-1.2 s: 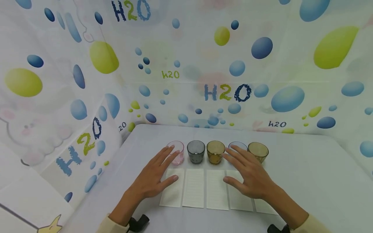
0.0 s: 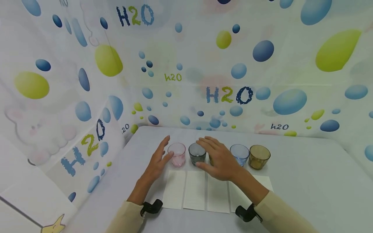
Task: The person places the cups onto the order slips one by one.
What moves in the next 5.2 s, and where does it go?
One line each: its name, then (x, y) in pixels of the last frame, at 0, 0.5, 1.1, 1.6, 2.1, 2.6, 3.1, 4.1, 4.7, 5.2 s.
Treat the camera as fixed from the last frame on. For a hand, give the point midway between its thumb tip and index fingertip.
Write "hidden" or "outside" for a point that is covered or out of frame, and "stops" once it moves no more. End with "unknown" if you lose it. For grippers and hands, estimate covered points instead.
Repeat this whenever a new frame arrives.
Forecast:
pink glass cup: (177, 154) (177, 154) (177, 154) (177, 154) (177, 154) (175, 156) (174, 156) (172, 152) (171, 158) (172, 165)
left hand: (166, 143) (162, 141) (160, 142) (161, 143) (162, 143) (163, 144) (162, 144) (158, 140) (158, 146) (157, 151)
right hand: (192, 152) (186, 147) (177, 148) (170, 146) (172, 151) (172, 151) (171, 151) (167, 150) (166, 157) (168, 163)

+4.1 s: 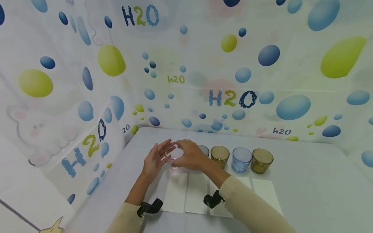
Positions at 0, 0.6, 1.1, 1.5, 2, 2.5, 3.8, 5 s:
pink glass cup: (175, 156) (174, 161) (175, 169) (175, 174) (175, 176) stops
left hand: (160, 142) (160, 148) (159, 154) (159, 159) (162, 161) (164, 163) (169, 170) (173, 171)
right hand: (169, 153) (168, 160) (170, 166) (169, 171) (170, 175) (170, 174) (180, 166) (194, 150)

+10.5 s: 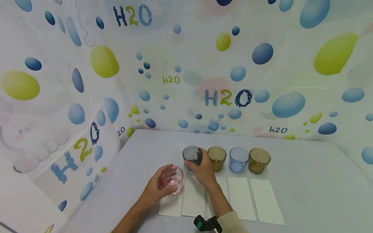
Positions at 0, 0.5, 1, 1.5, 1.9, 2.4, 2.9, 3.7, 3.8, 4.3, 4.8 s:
gray glass cup: (192, 157) (192, 153) (192, 151) (194, 151) (196, 153) (195, 156) (190, 161) (191, 165) (191, 166) (193, 171) (193, 173)
right hand: (188, 154) (188, 149) (188, 148) (189, 149) (192, 150) (191, 153) (185, 158) (186, 162) (186, 163) (187, 167) (187, 171)

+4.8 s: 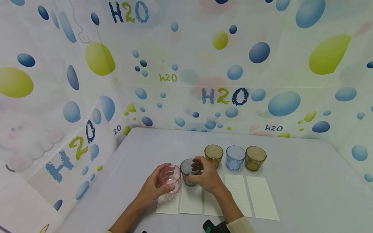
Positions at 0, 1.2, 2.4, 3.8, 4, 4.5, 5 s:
right hand: (185, 169) (187, 176) (186, 173) (199, 147) (201, 149) (202, 149) (204, 149)

